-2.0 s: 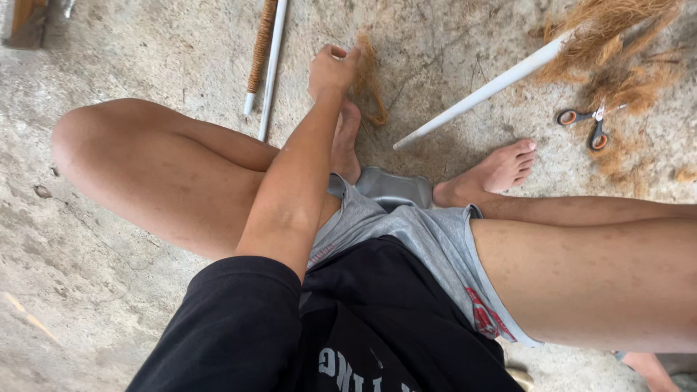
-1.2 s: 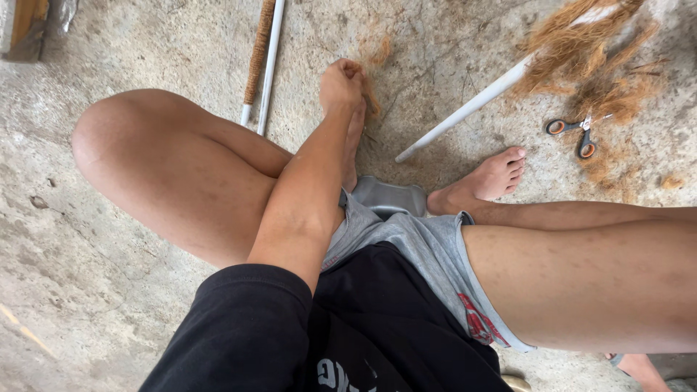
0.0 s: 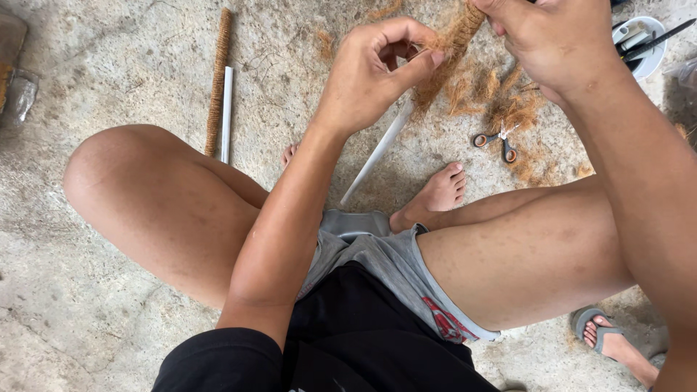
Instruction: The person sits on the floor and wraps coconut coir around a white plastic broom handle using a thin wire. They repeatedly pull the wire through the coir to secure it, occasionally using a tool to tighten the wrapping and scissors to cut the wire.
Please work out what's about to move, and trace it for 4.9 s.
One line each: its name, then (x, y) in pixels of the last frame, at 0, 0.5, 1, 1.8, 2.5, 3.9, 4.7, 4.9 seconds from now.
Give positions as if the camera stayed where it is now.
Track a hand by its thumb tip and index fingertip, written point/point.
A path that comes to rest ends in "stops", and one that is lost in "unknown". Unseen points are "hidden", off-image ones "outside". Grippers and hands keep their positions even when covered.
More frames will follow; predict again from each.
white handle wrapped in coir: (430, 85) (441, 75) (437, 80) (447, 47) (435, 52) (466, 68) (458, 59) (448, 46)
clump of loose coconut coir: (427, 49) (410, 50) (402, 53) (413, 62) (422, 71) (439, 62) (427, 52) (419, 56)
left hand: (440, 59)/(437, 53) (413, 49)/(432, 19) (407, 29)/(423, 16) (436, 61)/(435, 23) (410, 39)/(407, 26) (446, 81)/(461, 72) (424, 61)/(443, 28) (424, 64)/(436, 20)
right hand: outside/(485, 4) outside/(484, 10) outside/(478, 7) outside/(488, 6) outside/(496, 5) outside/(514, 19) outside/(486, 12) outside/(494, 14)

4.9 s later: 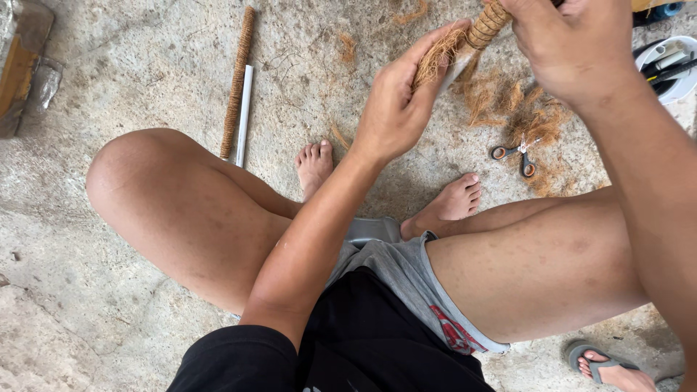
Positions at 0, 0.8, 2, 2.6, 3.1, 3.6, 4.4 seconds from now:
white handle wrapped in coir: (468, 52) (467, 32) (519, 35) (485, 79) (476, 76) (488, 74) (486, 77)
clump of loose coconut coir: (438, 61) (463, 36) (416, 33) (443, 34) (454, 30) (466, 27) (435, 25)
cardboard tube spool of thin wire: hidden hidden hidden (549, 4) (538, 6) outside (571, 3)
left hand: (442, 69)/(458, 25) (481, 41)/(475, 14) (403, 51)/outside (400, 45)/(424, 16) (425, 33)/(427, 20) (418, 25)/(419, 12) (421, 17)/(433, 28)
right hand: outside/(518, 23) outside/(518, 20) outside/(607, 18) (456, 29)/(491, 5) (445, 34)/(480, 25) (465, 22)/(507, 13) (468, 30)/(501, 16)

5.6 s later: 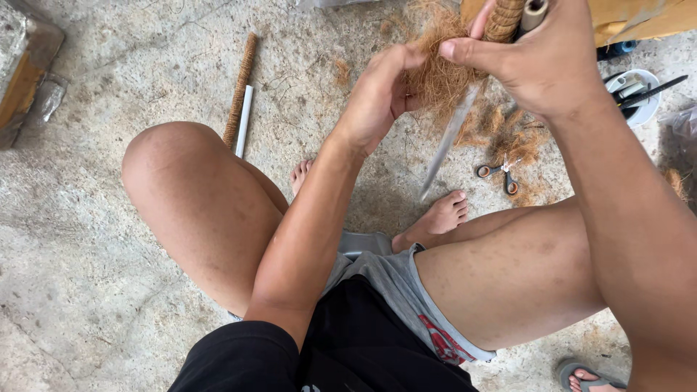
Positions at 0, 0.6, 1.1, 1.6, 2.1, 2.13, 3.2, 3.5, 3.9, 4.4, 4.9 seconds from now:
white handle wrapped in coir: (474, 87) (472, 90) (471, 95) (497, 82) (508, 81) (509, 80) (503, 81) (518, 75) (518, 75) (514, 103) (535, 67)
clump of loose coconut coir: (441, 68) (438, 29) (441, 35) (469, 39) (474, 30) (475, 26) (472, 11) (495, 13) (489, 14) (484, 31) outside
cardboard tube spool of thin wire: (534, 13) (547, 10) (556, 18) outside (601, 18) (606, 16) (601, 2) outside (637, 2) (610, 14) outside
left hand: (423, 60)/(434, 66) (434, 47)/(442, 16) (457, 13)/outside (476, 2)/outside (480, 15)/(497, 6) (480, 14)/(495, 6) (479, 24)/outside (490, 26)/(513, 13) (507, 43)/(514, 38) (483, 70)/outside (491, 47)/(491, 54)
right hand: (452, 52)/(484, 37) (451, 53)/(480, 21) (455, 62)/(493, 48) (488, 39)/(529, 20) (487, 30)/(527, 26) (489, 26)/(530, 22) (482, 41)/(527, 34) (508, 21)/(553, 20) (510, 20)/(553, 28) (494, 58)/(536, 53) outside

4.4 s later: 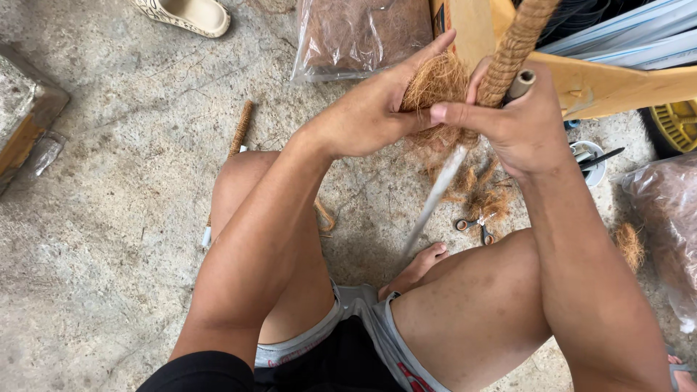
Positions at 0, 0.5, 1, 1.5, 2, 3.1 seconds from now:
white handle wrapped in coir: (463, 146) (478, 119) (479, 126) (481, 133) (470, 142) (456, 136)
clump of loose coconut coir: (436, 93) (474, 61) (470, 70) (469, 82) (455, 84) (436, 111)
cardboard tube spool of thin wire: (522, 83) (570, 72) (567, 67) (562, 66) (547, 78) hidden
left hand: (439, 121)/(449, 29) (442, 104)/(445, 109) (429, 118)/(437, 84) (361, 75)/(448, 46) (455, 124)/(460, 108) (432, 91)/(437, 97)
right hand: (444, 112)/(474, 108) (481, 68)/(517, 73) (478, 74)/(513, 74) (476, 85)/(513, 79) (463, 104)/(494, 96) (441, 107)/(445, 88)

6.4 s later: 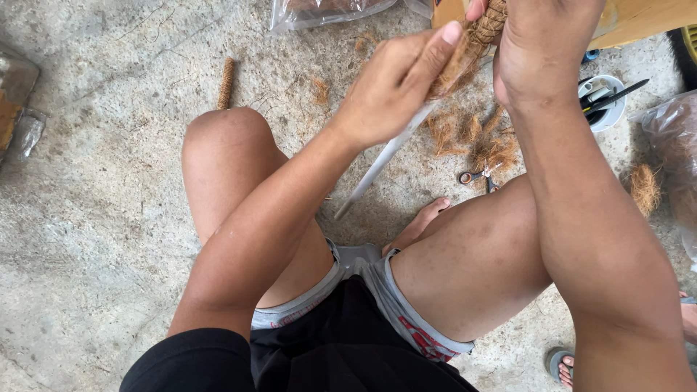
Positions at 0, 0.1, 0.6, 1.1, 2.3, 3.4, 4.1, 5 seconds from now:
white handle wrapped in coir: (452, 76) (454, 72) (446, 55) (428, 53) (373, 21) (450, 29) (430, 5) (487, 231)
clump of loose coconut coir: (457, 68) (456, 66) (451, 48) hidden hidden hidden hidden hidden
cardboard tube spool of thin wire: hidden hidden hidden (582, 4) (436, 110) (561, 52) (516, 117) hidden
left hand: (441, 38)/(433, 87) (452, 35)/(455, 71) (495, 60)/(467, 48) (458, 42)/(451, 35) outside (485, 19)/(480, 17) outside (500, 265)/(483, 242)

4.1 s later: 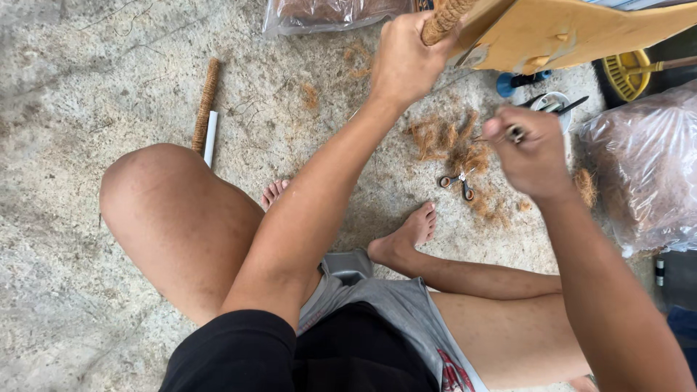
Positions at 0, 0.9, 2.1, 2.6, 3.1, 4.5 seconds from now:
white handle wrapped in coir: (430, 35) (495, 237) (423, 50) (458, 83) (486, 194) (420, 53)
cardboard tube spool of thin wire: (515, 134) hidden (555, 108) hidden hidden (529, 89)
left hand: (460, 29)/(455, 31) (512, 268)/(491, 248) (455, 42)/(452, 57) (475, 81)/(472, 74) (489, 194)/(485, 195) (446, 49)/(448, 33)
right hand: (484, 123)/(504, 152) (542, 145)/(576, 165) (536, 92)/(510, 138) (386, 219)/(404, 190) (517, 118)/(534, 129) (518, 81)/(486, 114)

